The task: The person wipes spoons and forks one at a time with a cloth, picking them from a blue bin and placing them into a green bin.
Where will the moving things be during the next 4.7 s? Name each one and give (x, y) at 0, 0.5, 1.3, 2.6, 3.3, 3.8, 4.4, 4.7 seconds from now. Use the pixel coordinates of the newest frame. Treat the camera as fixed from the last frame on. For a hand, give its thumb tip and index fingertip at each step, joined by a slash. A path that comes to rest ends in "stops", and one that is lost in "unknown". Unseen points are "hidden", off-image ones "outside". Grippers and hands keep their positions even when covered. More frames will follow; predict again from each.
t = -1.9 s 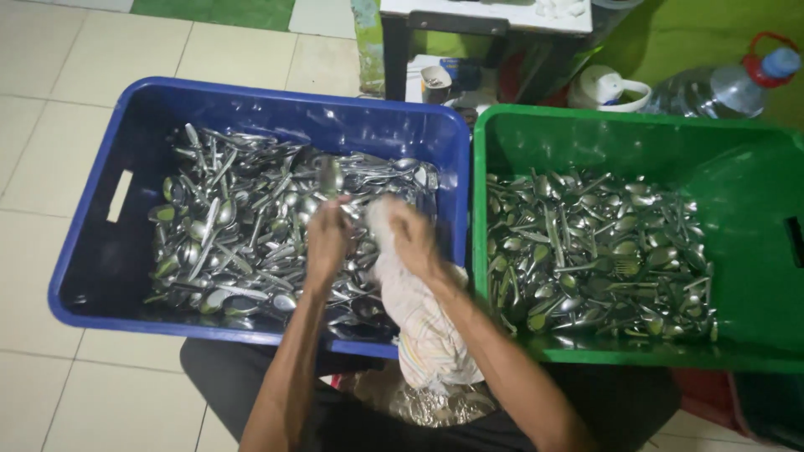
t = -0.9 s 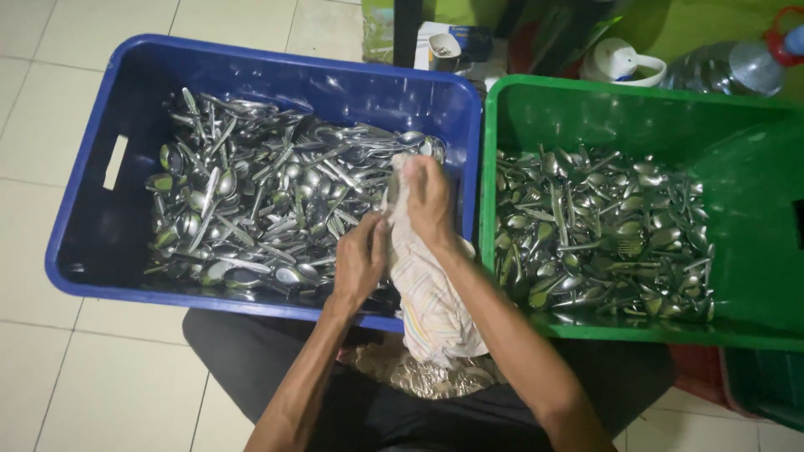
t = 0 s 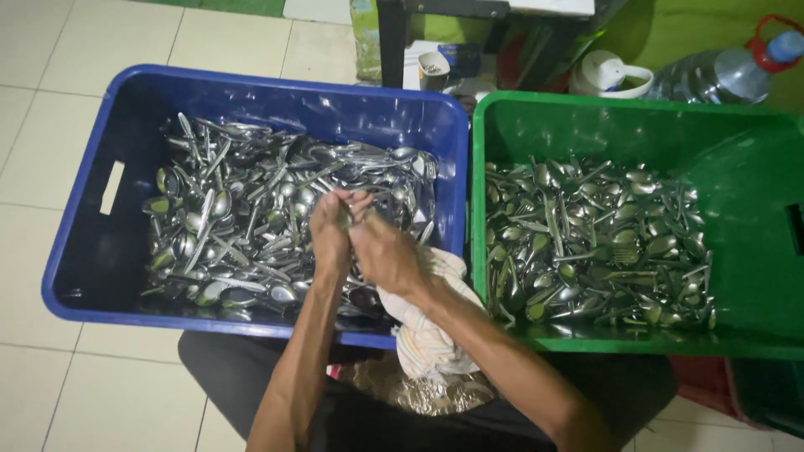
white striped cloth: (433, 314) (424, 314) (425, 279) (476, 225) (424, 283) (426, 284) (424, 277) (426, 294)
small bunch of steel spoons: (349, 218) (274, 207) hidden hidden hidden hidden hidden hidden
small bunch of steel spoons: hidden hidden hidden hidden hidden (278, 157) (270, 223) (360, 198)
left hand: (329, 194)/(351, 194) (262, 196)/(271, 193) (375, 226)/(396, 223) (406, 436)/(410, 426) (271, 181)/(266, 182) (269, 168)/(266, 144) (261, 234)/(263, 220) (351, 225)/(357, 233)
right hand: (361, 237)/(358, 235) (362, 269)/(360, 249) (446, 213)/(425, 195) (457, 207)/(457, 215) (415, 167)/(417, 168) (417, 170)/(423, 173) (413, 173)/(417, 166) (387, 186)/(389, 176)

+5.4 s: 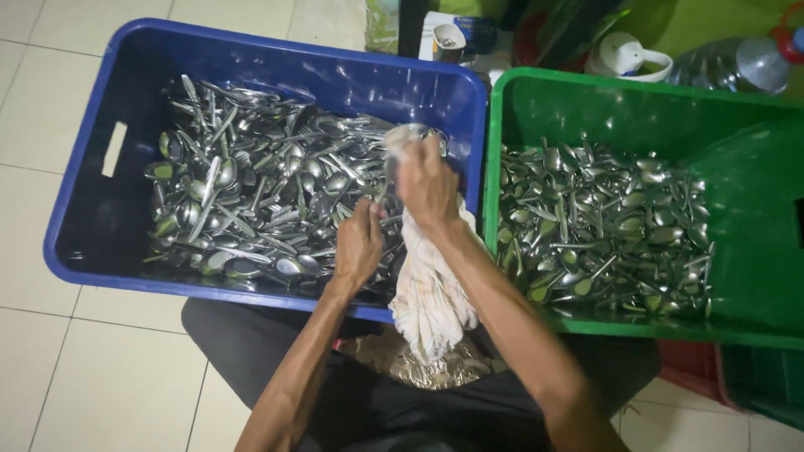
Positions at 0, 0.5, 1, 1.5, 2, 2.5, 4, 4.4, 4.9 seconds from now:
white striped cloth: (431, 270) (432, 275) (426, 263) (431, 266) (422, 275) (431, 289) (413, 281) (423, 281) (423, 274)
small bunch of steel spoons: (384, 188) (374, 195) (384, 175) (415, 191) (389, 200) (360, 178) (327, 157) (377, 186) (382, 184)
left hand: (375, 207)/(381, 218) (367, 206)/(379, 235) (368, 204)/(377, 231) (409, 227)/(427, 231) (367, 155)/(370, 139) (328, 146)/(362, 149) (327, 170)/(344, 168) (373, 202)/(389, 217) (379, 208)/(386, 211)
right hand: (406, 157)/(411, 147) (375, 179)/(363, 158) (415, 144)/(411, 138) (417, 141)/(416, 153) (381, 174)/(382, 172) (356, 201)/(351, 187) (386, 195)/(376, 197) (387, 167)/(387, 161) (390, 156)/(380, 147)

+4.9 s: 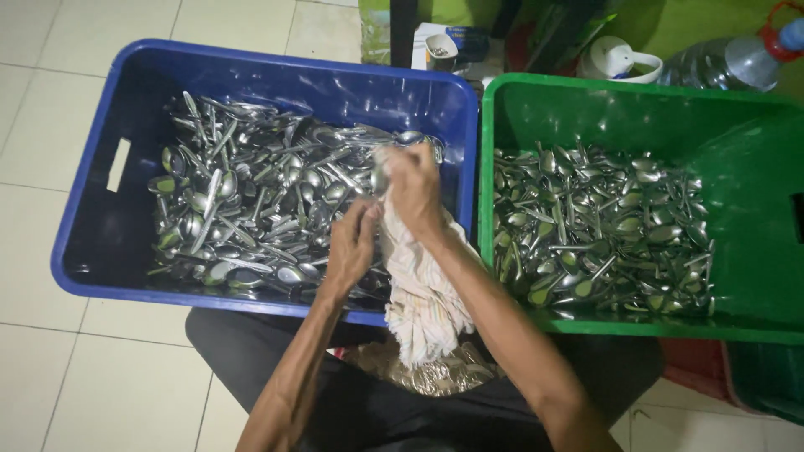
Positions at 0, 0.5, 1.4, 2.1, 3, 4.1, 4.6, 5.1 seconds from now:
white striped cloth: (421, 276) (420, 284) (420, 282) (412, 285) (426, 286) (423, 290) (410, 289) (413, 284)
small bunch of steel spoons: (378, 188) (373, 236) (358, 191) (340, 175) (373, 205) (362, 185) (278, 182) hidden
left hand: (375, 211)/(383, 215) (348, 171)/(371, 161) (343, 165)/(360, 178) (358, 187)/(374, 189) (375, 216)/(382, 214) (348, 168)/(365, 164) (252, 165)/(280, 166) (299, 122)/(304, 119)
right hand: (385, 161)/(375, 153) (362, 198)/(374, 206) (363, 206)/(362, 190) (357, 208)/(357, 201) (371, 190)/(368, 186) (361, 212)/(353, 204) (367, 216)/(376, 222) (377, 208)/(390, 196)

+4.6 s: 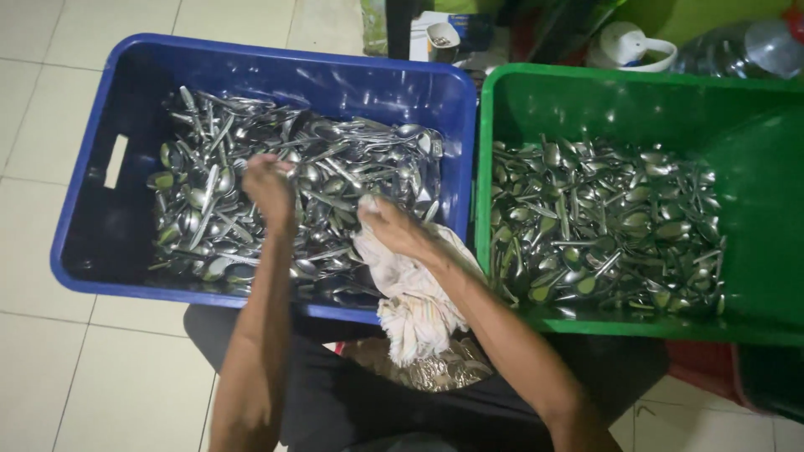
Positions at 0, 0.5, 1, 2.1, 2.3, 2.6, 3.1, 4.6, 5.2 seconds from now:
white striped cloth: (412, 282) (415, 278) (419, 280) (428, 274) (428, 270) (428, 271) (426, 263) (423, 261) (433, 268)
small bunch of steel cutlery: hidden hidden (301, 139) (374, 186) (383, 193) (382, 190) (366, 177) (384, 187) (396, 157)
left hand: (252, 157)/(281, 157) (298, 113)/(303, 110) (312, 159)/(311, 164) (367, 204)/(378, 227) (373, 207)/(380, 232) (371, 204)/(385, 228) (355, 202)/(369, 214) (375, 209)/(379, 216) (428, 224)/(419, 212)
right hand: (369, 209)/(378, 215) (379, 200)/(393, 188) (387, 201)/(397, 187) (384, 179)/(380, 170) (395, 158)/(396, 159) (393, 163)/(397, 155) (421, 153)/(423, 148) (406, 159)/(399, 156) (424, 148)/(438, 144)

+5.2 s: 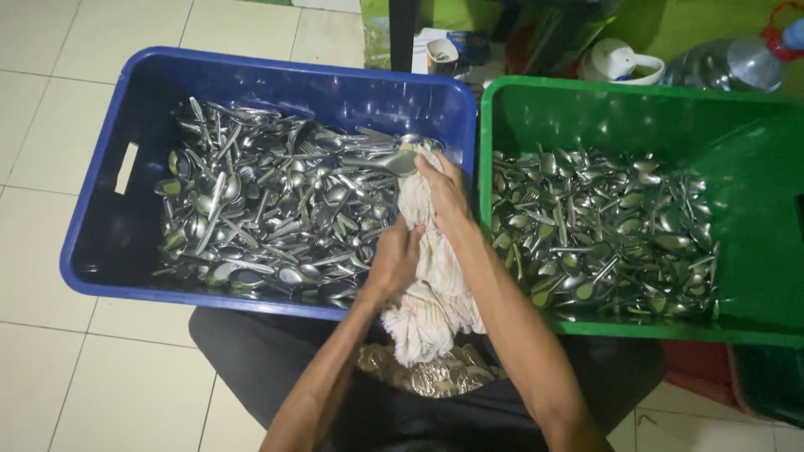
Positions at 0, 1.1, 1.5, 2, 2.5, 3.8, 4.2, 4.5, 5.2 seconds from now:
white striped cloth: (430, 274) (420, 276) (417, 274) (425, 285) (420, 283) (410, 272) (415, 281) (423, 290) (422, 290)
small bunch of steel cutlery: (392, 166) (380, 203) (378, 188) (347, 198) (347, 190) (340, 208) (329, 204) (368, 221) (354, 200)
left hand: (423, 229)/(415, 219) (369, 208)/(380, 196) (364, 209)/(366, 204) (341, 221)/(349, 209) (326, 197)/(338, 197) (310, 196)/(331, 187) (301, 173)/(329, 159) (355, 188)/(371, 178) (330, 183)/(355, 169)
right hand: (418, 157)/(433, 154) (389, 172)/(385, 166) (392, 188)/(404, 180) (382, 193)/(364, 172) (372, 199)/(350, 190) (377, 192)/(378, 185) (375, 198)/(374, 188) (366, 192)/(363, 183) (372, 205)/(362, 189)

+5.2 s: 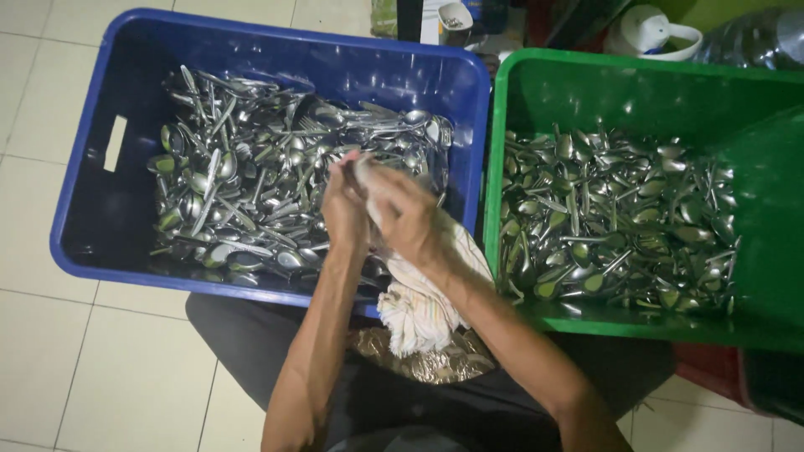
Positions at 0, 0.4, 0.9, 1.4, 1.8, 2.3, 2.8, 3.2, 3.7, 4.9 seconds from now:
white striped cloth: (423, 282) (421, 289) (424, 290) (411, 282) (408, 287) (408, 294) (417, 292) (426, 277) (432, 280) (424, 251)
small bunch of steel cutlery: (354, 186) (364, 171) (357, 177) (347, 176) (331, 113) hidden hidden hidden hidden hidden
steel spoon: hidden hidden hidden hidden hidden hidden (293, 152) (376, 169) (385, 169) (384, 177)
left hand: (330, 167)/(357, 153) (374, 179)/(357, 157) (338, 158)/(345, 152) (333, 149)/(339, 159) (279, 100)/(316, 82) (297, 175)/(294, 178) (306, 164)/(296, 155) (362, 193)/(377, 204) (377, 200)/(381, 207) (373, 202)/(388, 218)
right hand: (373, 192)/(363, 176) (378, 177)/(375, 164) (363, 180)/(365, 203) (363, 208)/(361, 210) (360, 248)/(359, 240) (366, 242)/(368, 242) (372, 231)/(372, 230) (392, 165)/(384, 144) (379, 185)/(372, 169) (430, 138)/(426, 139)

